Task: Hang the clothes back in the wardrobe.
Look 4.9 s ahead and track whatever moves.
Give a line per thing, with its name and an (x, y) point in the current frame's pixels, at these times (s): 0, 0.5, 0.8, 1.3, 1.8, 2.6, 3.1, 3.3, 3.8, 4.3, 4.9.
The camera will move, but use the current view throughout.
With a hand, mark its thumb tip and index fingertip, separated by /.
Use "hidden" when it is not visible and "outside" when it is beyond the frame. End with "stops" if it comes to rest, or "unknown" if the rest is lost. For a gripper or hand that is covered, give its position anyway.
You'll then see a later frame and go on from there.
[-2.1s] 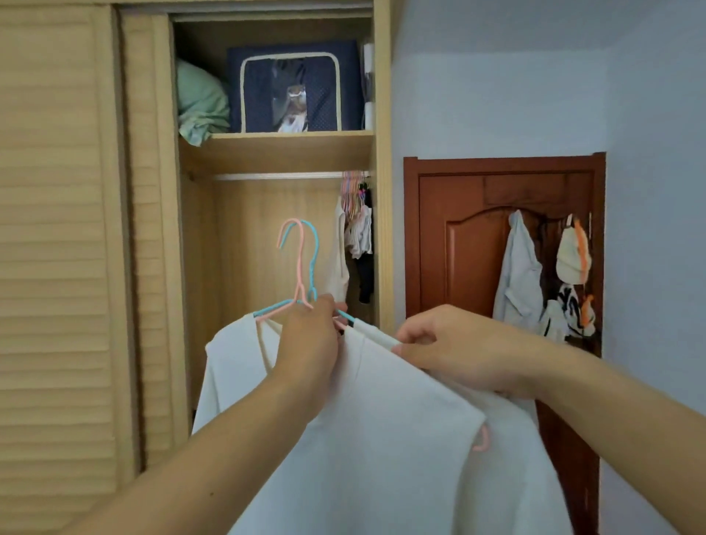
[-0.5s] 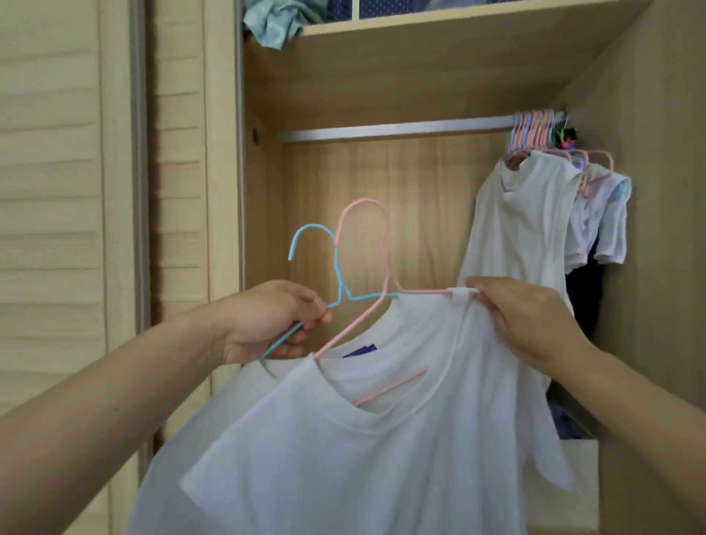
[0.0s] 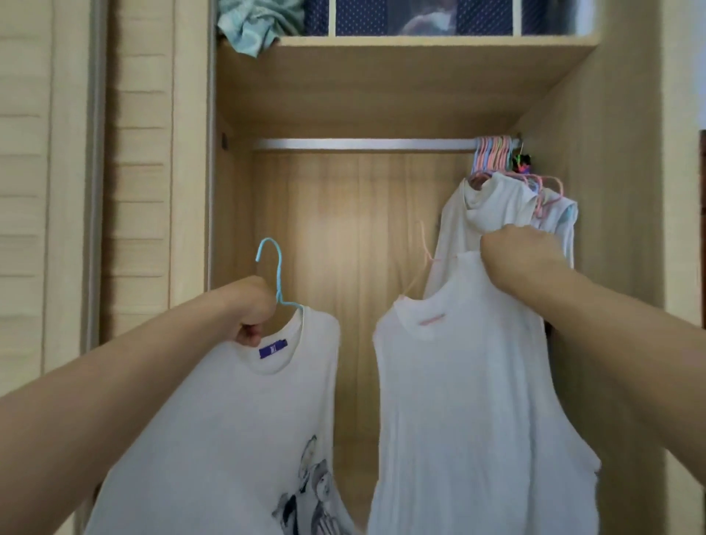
white sleeveless top on pink hanger: (469, 419) (423, 317) (435, 293) (449, 274) (484, 315) (484, 315) (484, 315) (484, 315) (484, 315) (484, 315) hidden
white cartoon-print T-shirt on light blue hanger: (237, 452) (259, 370) (286, 355) (341, 318) (332, 332) (402, 323) (413, 291) (415, 277) (464, 308) (439, 303) (458, 319)
left hand: (256, 315)/(268, 319) (263, 262)/(267, 267) (286, 261)/(290, 269) (325, 236)/(329, 244) (319, 232)/(321, 235) (333, 225)/(321, 236) (252, 237)/(252, 214) (218, 260)/(216, 239) (215, 268)/(215, 252) (216, 270)/(213, 258) (236, 279)/(234, 266)
right hand: (504, 251)/(500, 251) (461, 199)/(446, 188) (480, 181)/(470, 177) (475, 179)/(469, 179) (430, 193)/(435, 195) (467, 209)/(472, 221) (460, 165)/(459, 160) (455, 173)/(455, 168) (484, 186)/(489, 181) (475, 187)/(477, 183) (415, 223)/(414, 222)

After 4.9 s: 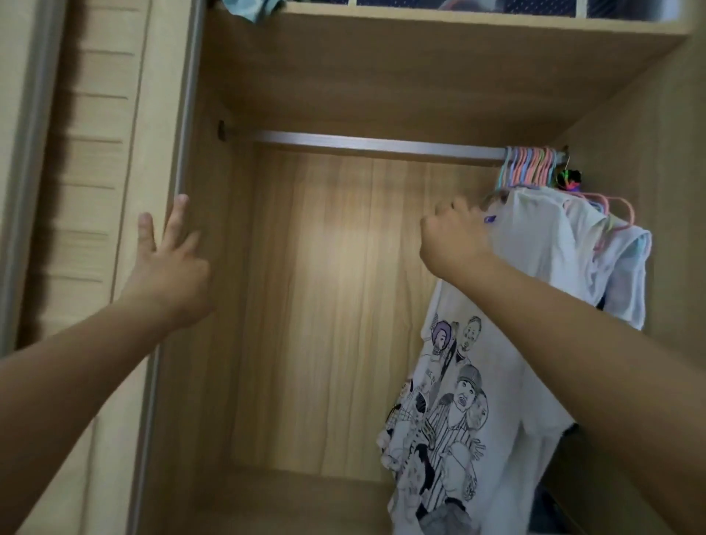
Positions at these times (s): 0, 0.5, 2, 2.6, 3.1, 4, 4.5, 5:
left hand: (207, 291)/(208, 274) outside unknown
right hand: (439, 240)/(437, 238) outside unknown

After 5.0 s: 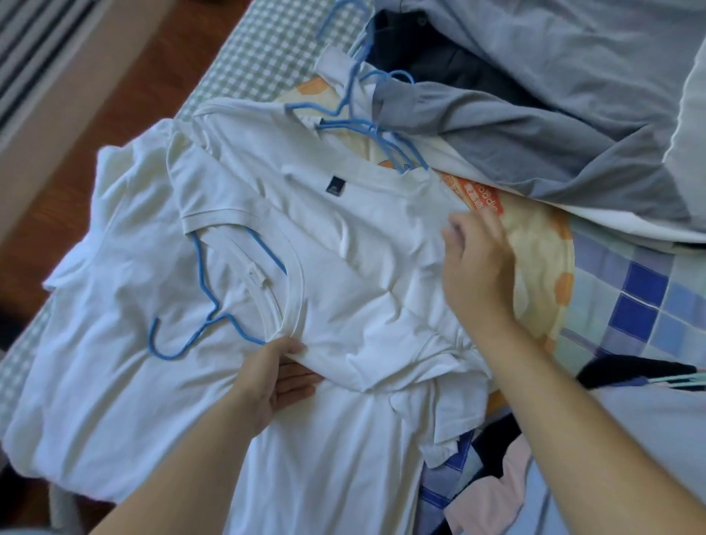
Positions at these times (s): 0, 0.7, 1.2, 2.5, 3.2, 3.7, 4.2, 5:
plain white T-shirt on blue hanger: (232, 364) (42, 506) hidden hidden hidden hidden hidden hidden
white T-shirt with small black tag on blue hanger: (359, 237) outside hidden hidden hidden hidden hidden hidden
left hand: (303, 353)/(312, 354) outside/(129, 518) unknown
right hand: (456, 231)/(453, 230) outside unknown

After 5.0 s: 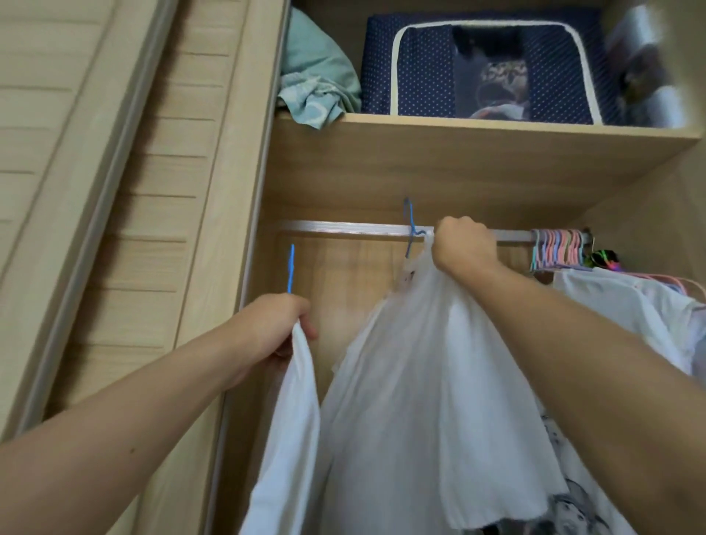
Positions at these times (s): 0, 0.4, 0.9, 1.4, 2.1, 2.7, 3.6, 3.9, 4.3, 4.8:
plain white T-shirt on blue hanger: (281, 452) (326, 452) (348, 485) (400, 475) (432, 421) (427, 423) (612, 488) hidden hidden hidden
white T-shirt with small black tag on blue hanger: (430, 408) (455, 422) (474, 472) (474, 472) (474, 472) (474, 472) (474, 472) hidden hidden hidden
left hand: (314, 322)/(317, 341) (307, 314)/(318, 329) (349, 316)/(351, 337) (270, 330)/(257, 331) (268, 335)/(258, 341) (264, 343)/(250, 352) outside unknown
right hand: (451, 245)/(444, 239) (456, 268)/(455, 264) (410, 356)/(414, 360) (464, 317)/(444, 307) (463, 236)/(456, 229) (473, 276)/(468, 273) outside unknown

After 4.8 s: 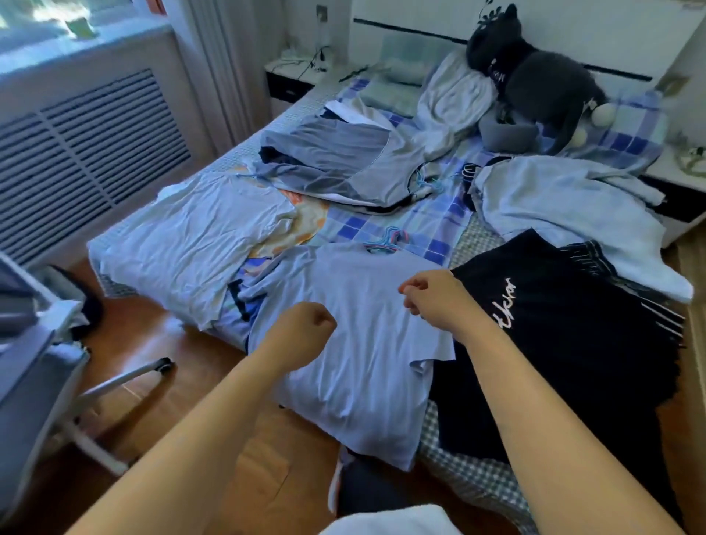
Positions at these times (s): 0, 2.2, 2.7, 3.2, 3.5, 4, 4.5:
white T-shirt with hem labels on blue hanger: (193, 243) (211, 233) (209, 225) (195, 250) (199, 254) (195, 254) (148, 237)
white T-shirt with dark lettering on blue hanger: hidden hidden hidden (237, 204) (237, 204) (243, 213) (211, 244)
left hand: (326, 321)/(335, 329) (193, 242)/(203, 239) (191, 242)/(202, 239) (209, 235)/(210, 232) (209, 238)/(211, 240) (211, 242)/(214, 240) (166, 234)/(170, 222)
right hand: (409, 288)/(399, 296) (288, 200)/(290, 197) (284, 197)/(283, 193) (234, 254)/(228, 249) (272, 196)/(271, 195) (278, 196)/(278, 194) (182, 252)/(177, 247)

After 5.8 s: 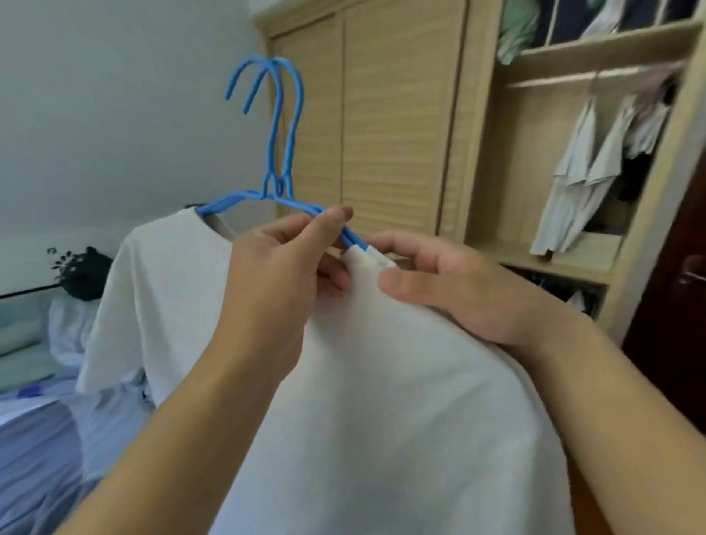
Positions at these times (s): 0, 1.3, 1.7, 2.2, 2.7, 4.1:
white T-shirt with hem labels on blue hanger: (353, 408) (576, 252) (557, 223) (514, 187) (483, 164) (499, 165)
white T-shirt with dark lettering on blue hanger: (535, 430) (615, 252) (598, 220) (539, 176) (518, 163) (528, 153)
left hand: (342, 215)/(358, 222) (581, 208)/(586, 204) (567, 178)/(572, 175) (527, 146)/(530, 146) (492, 134)/(492, 136) (498, 136)/(499, 140)
right hand: (370, 281)/(347, 260) (587, 212)/(580, 213) (570, 187)/(573, 193) (527, 152)/(524, 158) (538, 132)/(540, 134) (513, 123)/(515, 130)

